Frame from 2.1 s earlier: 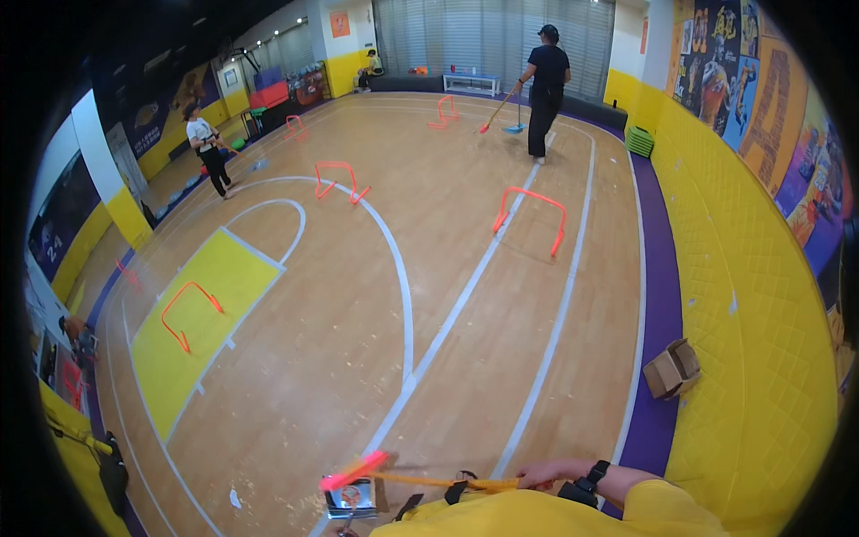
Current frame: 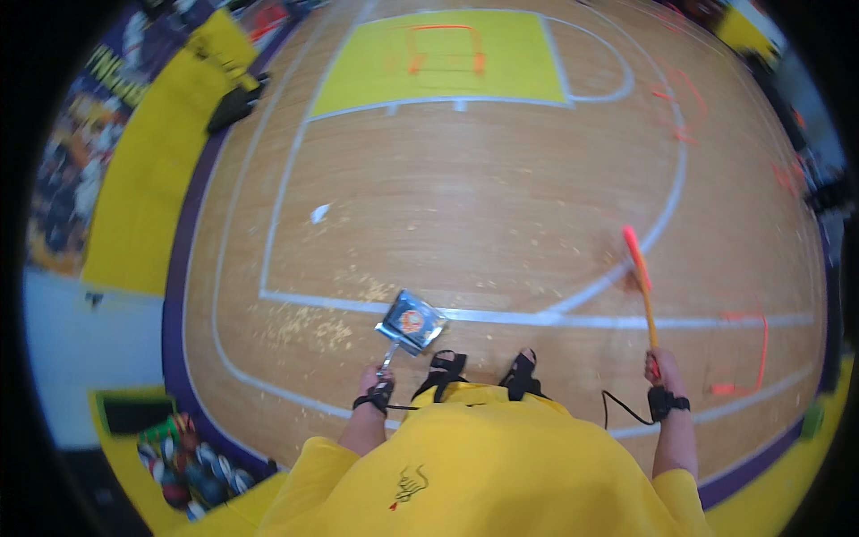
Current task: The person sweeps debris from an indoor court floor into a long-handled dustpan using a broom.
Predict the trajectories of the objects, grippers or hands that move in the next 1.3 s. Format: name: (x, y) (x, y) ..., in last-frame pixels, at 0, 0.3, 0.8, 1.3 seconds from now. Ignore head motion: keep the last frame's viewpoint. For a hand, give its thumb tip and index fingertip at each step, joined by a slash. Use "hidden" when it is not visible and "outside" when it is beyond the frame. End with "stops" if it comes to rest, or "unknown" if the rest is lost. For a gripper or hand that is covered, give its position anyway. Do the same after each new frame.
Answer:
pink broom with orange handle: (644, 289) (608, 262) (424, 338) (392, 232)
long-handled metal dustpan: (411, 324) (408, 327) (370, 349) (335, 374)
left hand: (379, 363)/(383, 366) (386, 365)/(389, 370) (373, 376)/(375, 377) (335, 406)/(337, 409)
right hand: (650, 351)/(652, 356) (624, 339)/(624, 346) (554, 387)/(561, 387) (461, 288)/(469, 289)

